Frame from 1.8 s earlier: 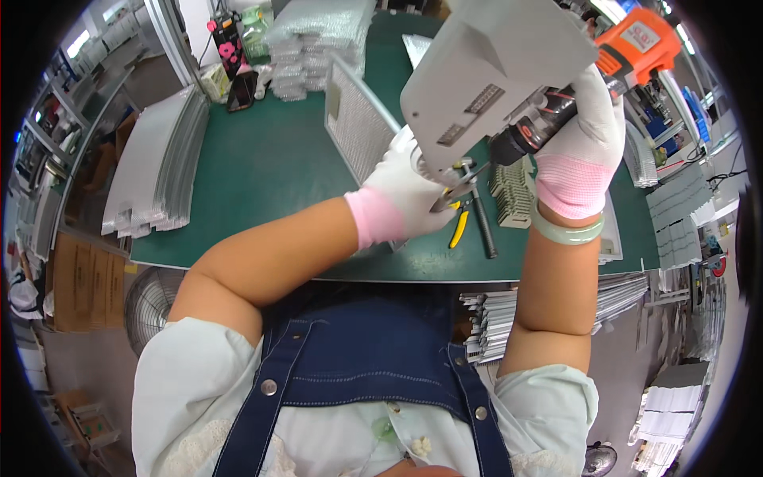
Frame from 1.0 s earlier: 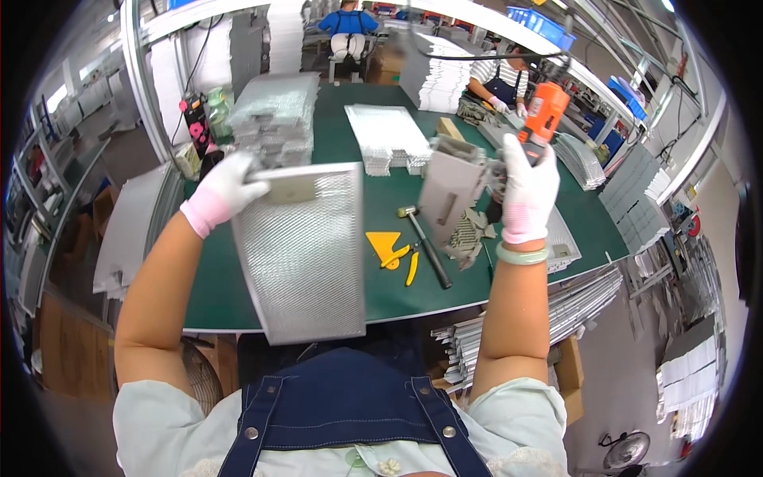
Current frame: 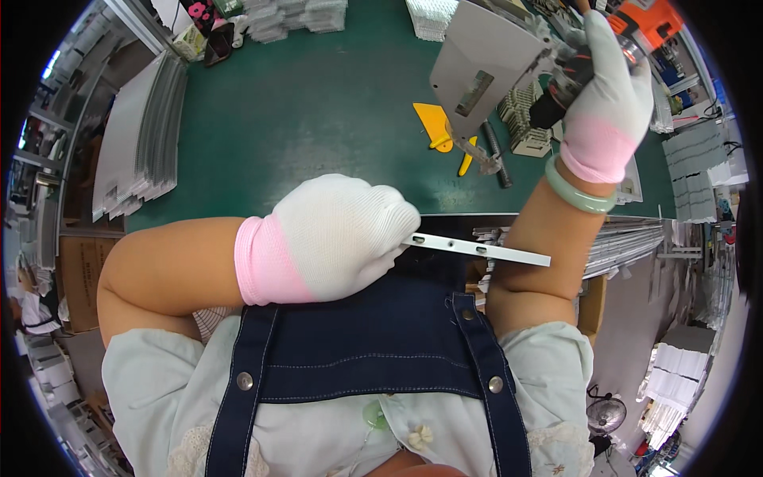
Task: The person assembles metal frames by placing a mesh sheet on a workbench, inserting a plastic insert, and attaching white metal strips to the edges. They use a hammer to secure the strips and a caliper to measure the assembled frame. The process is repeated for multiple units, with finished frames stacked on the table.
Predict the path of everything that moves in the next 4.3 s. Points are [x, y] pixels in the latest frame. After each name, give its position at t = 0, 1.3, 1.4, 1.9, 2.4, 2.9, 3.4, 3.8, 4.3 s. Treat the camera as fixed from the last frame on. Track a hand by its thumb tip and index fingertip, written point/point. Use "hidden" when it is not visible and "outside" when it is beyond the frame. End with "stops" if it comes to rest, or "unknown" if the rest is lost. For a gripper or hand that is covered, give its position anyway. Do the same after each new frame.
orange power screwdriver with grey screw feeder: [519, 67] [602, 36] [599, 38] [562, 32] [574, 46] outside outside hidden hidden
framed metal mesh filter: [459, 247] [441, 203] [443, 203] [452, 213] [444, 217] [444, 207] [560, 96] [616, 143] [610, 141]
left hand: [383, 250]/[396, 236] [418, 171]/[414, 161] [413, 180]/[415, 169] [432, 182]/[420, 165] [423, 186]/[410, 169] [394, 183]/[408, 152] [488, 259]/[546, 214] [231, 173]/[220, 129] [100, 192]/[87, 186]

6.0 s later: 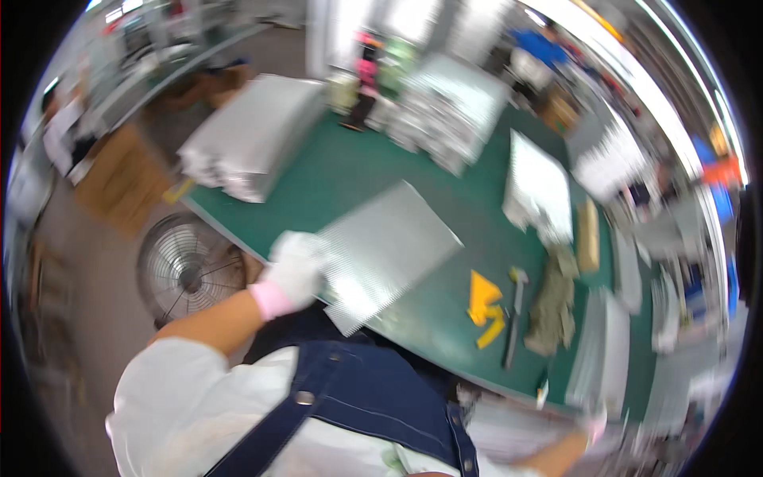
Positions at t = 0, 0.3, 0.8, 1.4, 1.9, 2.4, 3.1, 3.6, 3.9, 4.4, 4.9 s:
framed metal mesh filter: [610, 355] [616, 330] [433, 254] [460, 286] [461, 289] [445, 255] [439, 258] [437, 233] [443, 237] [432, 282] [400, 258]
notched metal mesh sheet: [379, 250] [363, 226] [330, 200] stops
black-handled hammer: [514, 316] [514, 316] [514, 316] [546, 306] [628, 311] [538, 329] [523, 324] [503, 301] [509, 301] [511, 316] [479, 277]
left hand: [310, 283]/[322, 264] [350, 276]/[351, 244] [417, 257]/[426, 205] [367, 272]/[418, 249] [363, 279]/[408, 261] [408, 302]/[432, 290] [413, 316]/[435, 297] [429, 276]/[432, 271] [442, 276]/[449, 268] [407, 268]/[398, 244] [397, 299]/[409, 267]
right hand: [588, 401]/[596, 392] [587, 396]/[581, 391] [409, 342]/[420, 335] [525, 335]/[536, 332] [582, 360]/[607, 324] [522, 367]/[545, 341] [508, 356]/[529, 334] [497, 335]/[513, 310] [505, 334]/[517, 311] [500, 348]/[518, 326] [475, 310]/[490, 285]

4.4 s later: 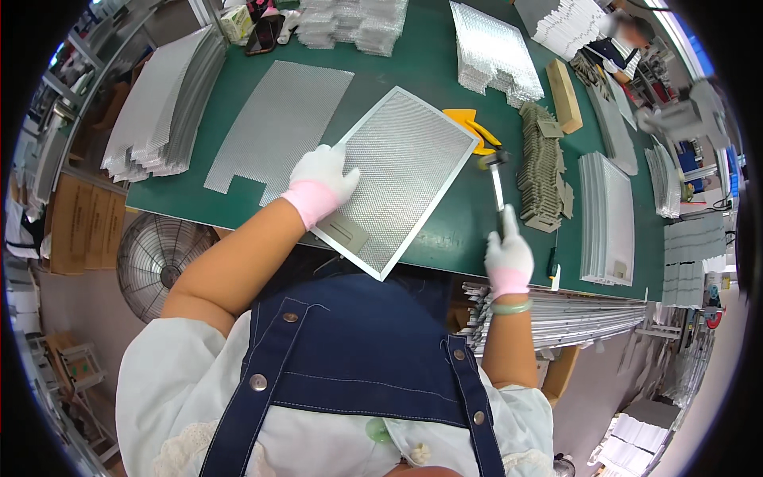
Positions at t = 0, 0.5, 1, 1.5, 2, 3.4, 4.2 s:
framed metal mesh filter: [391, 176] [344, 160] [340, 156] hidden hidden [412, 112] [590, 221]
black-handled hammer: [498, 194] [448, 157] [447, 124] [444, 120] [447, 126] hidden [469, 151]
left hand: [359, 170]/[343, 147] [360, 207]/[362, 167] [386, 217]/[389, 181] unknown
right hand: [495, 234]/[509, 205] [454, 196]/[464, 164] [462, 155]/[463, 126] [462, 155]/[464, 124] [462, 161]/[466, 131] [455, 233]/[454, 211] [601, 305]/[593, 293]

